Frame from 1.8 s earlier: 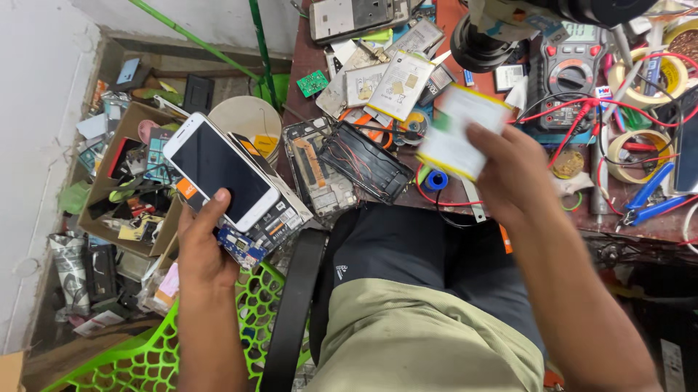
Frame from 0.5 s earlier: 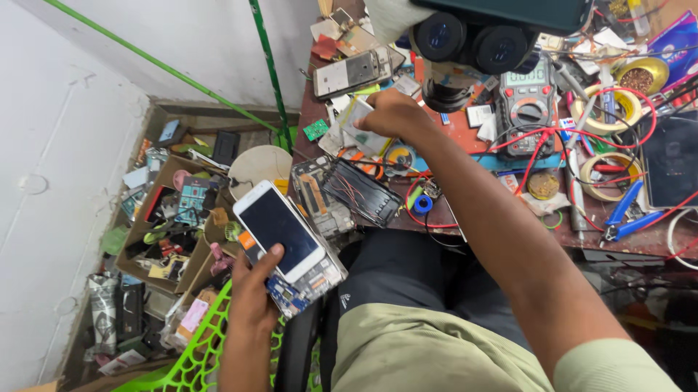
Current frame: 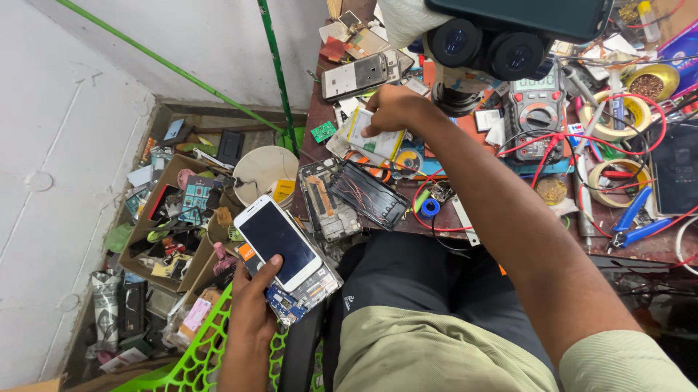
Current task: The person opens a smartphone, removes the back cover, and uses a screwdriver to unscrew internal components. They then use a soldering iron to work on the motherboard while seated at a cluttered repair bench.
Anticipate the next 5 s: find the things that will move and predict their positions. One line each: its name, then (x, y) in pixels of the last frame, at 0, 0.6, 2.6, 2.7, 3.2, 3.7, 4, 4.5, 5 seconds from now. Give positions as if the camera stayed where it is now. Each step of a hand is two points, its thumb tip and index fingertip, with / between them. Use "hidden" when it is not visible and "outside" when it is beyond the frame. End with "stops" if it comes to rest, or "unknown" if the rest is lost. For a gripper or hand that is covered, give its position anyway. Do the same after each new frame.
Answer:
white phone stacked with a box and circuit board: (284, 257) (311, 247) hidden (324, 183) (276, 175) (385, 78) (381, 87) (389, 95) (390, 96)
white battery with yellow edges and green mark: (371, 133) (408, 159) hidden hidden hidden hidden hidden hidden hidden
orange and white packet: (499, 266) (499, 266) (499, 266) (499, 266) (499, 266) (499, 266) (499, 266) (499, 266) (512, 223)
left hand: (277, 261)/(267, 242) (307, 246)/(297, 226) unknown
right hand: (362, 138)/(365, 117) (412, 147)/(406, 142) outside outside (690, 223)/outside (618, 272)/(655, 268) (596, 276)/(617, 265) (559, 263)/(570, 251) (534, 271)/(532, 242)

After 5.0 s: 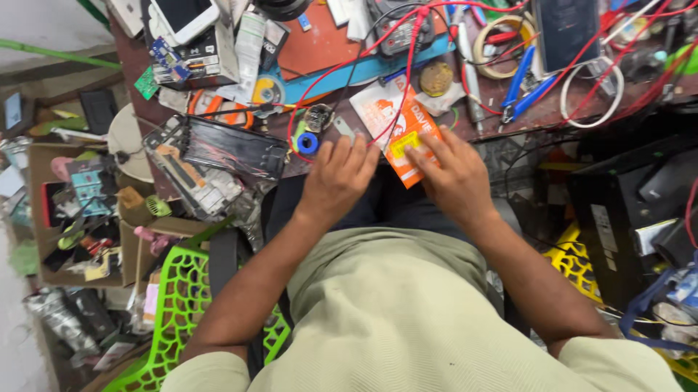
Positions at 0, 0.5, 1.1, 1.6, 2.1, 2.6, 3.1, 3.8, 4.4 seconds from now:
orange and white packet: (397, 128) (520, 87) hidden hidden outside outside outside hidden hidden
flat metal pry strip: (345, 130) (345, 130) (360, 143) (411, 146) hidden hidden hidden hidden hidden
black wallet phone case with tan lining: hidden hidden hidden outside outside outside outside (561, 230) (394, 214)
left hand: (371, 172)/(373, 146) (368, 165)/(368, 150) (371, 172)/(384, 148) (360, 167)/(366, 154) (368, 173)/(369, 154) (475, 196)/(484, 193) (470, 224)/(487, 211) (418, 205)/(426, 191) (382, 211)/(390, 177)
right hand: (421, 174)/(411, 148) (533, 132)/(549, 117) (376, 164)/(371, 135) (431, 138)/(435, 132) (461, 32)/outside (503, 209)/(517, 232) (686, 231)/outside outside (417, 200)/(422, 177)

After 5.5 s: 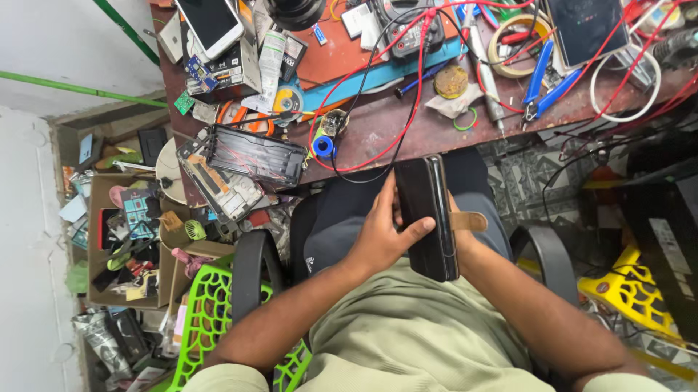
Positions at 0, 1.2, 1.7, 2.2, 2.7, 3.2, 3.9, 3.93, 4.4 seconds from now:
black wallet phone case with tan lining: (426, 217) (452, 186) (457, 184) (455, 173) (456, 184) (427, 179) (413, 183) (411, 182) (418, 182)
blue Vivo smartphone: hidden hidden hidden hidden hidden hidden (421, 182) (427, 179) (461, 178)
red multimeter lead: (369, 103) (373, 88) (358, 84) (342, 80) stops
black multimeter lead: (365, 180) (369, 165) (418, 142) (471, 118) stops
left hand: (433, 223)/(395, 168) (335, 82)/(324, 85) unknown
right hand: (423, 177)/(395, 178) (479, 144)/(404, 140) (516, 118)/(413, 125) (503, 119)/(430, 125) (474, 138)/(436, 149) (437, 187)/(438, 135) (451, 166)/(447, 147) (457, 159)/(451, 141) (472, 157)/(466, 134)

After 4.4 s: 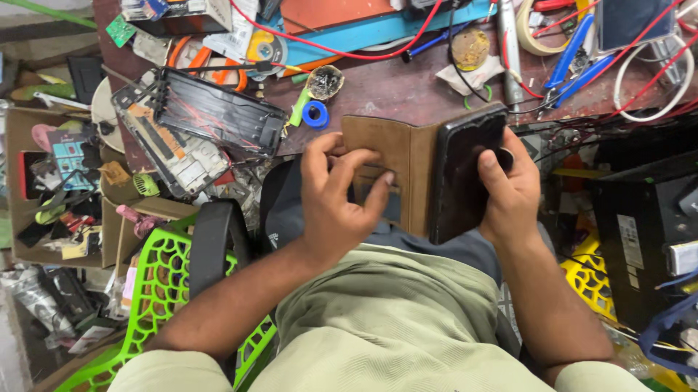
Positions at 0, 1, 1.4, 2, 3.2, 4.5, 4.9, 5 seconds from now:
black wallet phone case with tan lining: (420, 176) (402, 193) (403, 193) (399, 211) (380, 211) (416, 162) outside outside
blue Vivo smartphone: (467, 174) (411, 217) (419, 208) (402, 205) (418, 200) (551, 126) (557, 123) (540, 125)
left hand: (386, 175)/(369, 145) (368, 185)/(377, 186) (378, 177)/(386, 183) (381, 169)/(386, 192) (391, 178)/(391, 179) (331, 50)/(348, 73) outside outside
right hand: (485, 152)/(479, 121) (414, 221)/(447, 186) (428, 205)/(442, 165) (398, 202)/(418, 183) (398, 229)/(416, 158) (592, 102)/(559, 78) (612, 109)/(588, 70) (598, 116)/(565, 74)

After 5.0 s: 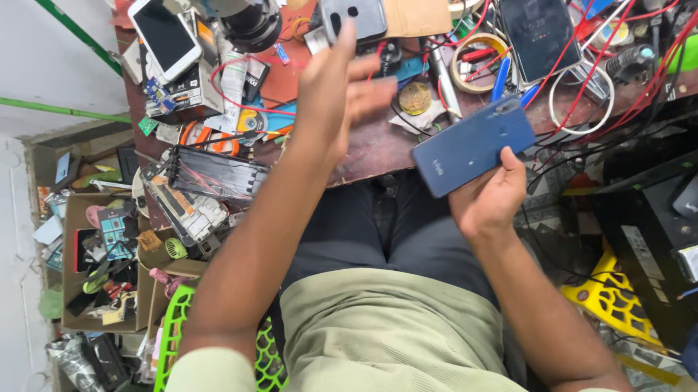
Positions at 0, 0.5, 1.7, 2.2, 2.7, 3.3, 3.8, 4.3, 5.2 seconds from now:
blue Vivo smartphone: (473, 146) (392, 206) (342, 208) (350, 196) (353, 209) (346, 208) (343, 215) stops
left hand: (349, 15)/(359, 34) (394, 272)/(362, 187) (364, 227)/(355, 179) (360, 215)/(357, 177) (340, 191)/(361, 186) (346, 193)/(354, 189) (352, 213)/(360, 183) (360, 228)/(360, 191) (360, 222)/(359, 190)
right hand: (517, 132)/(482, 103) (434, 184)/(394, 182) (362, 239)/(350, 212) (367, 239)/(357, 212) (390, 208)/(381, 198) (398, 204)/(393, 194) (378, 211)/(371, 204) (376, 217)/(369, 208) (369, 221)/(363, 214)

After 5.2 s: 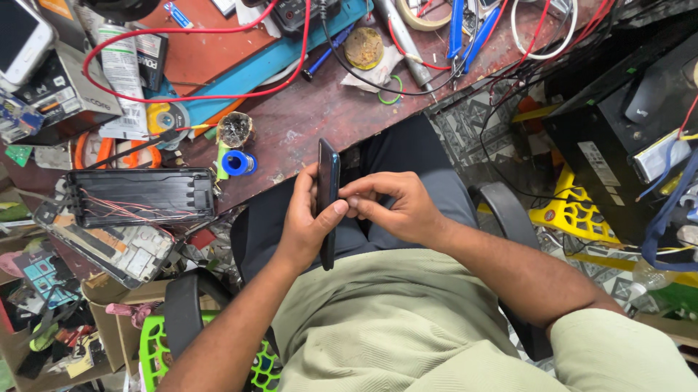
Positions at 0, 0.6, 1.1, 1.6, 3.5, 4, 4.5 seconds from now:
blue Vivo smartphone: (328, 203) (322, 195) (314, 203) (314, 196) (318, 189) (319, 190) (316, 183)
left hand: (344, 205)/(331, 167) (334, 193)/(323, 159) (326, 197)/(319, 163) (327, 192)/(319, 162) (332, 191)/(319, 157) (334, 190)/(320, 158) (330, 182)/(315, 154)
right hand: (354, 201)/(345, 194) (365, 176)/(358, 152) (455, 20)/(465, 8) outside outside outside outside

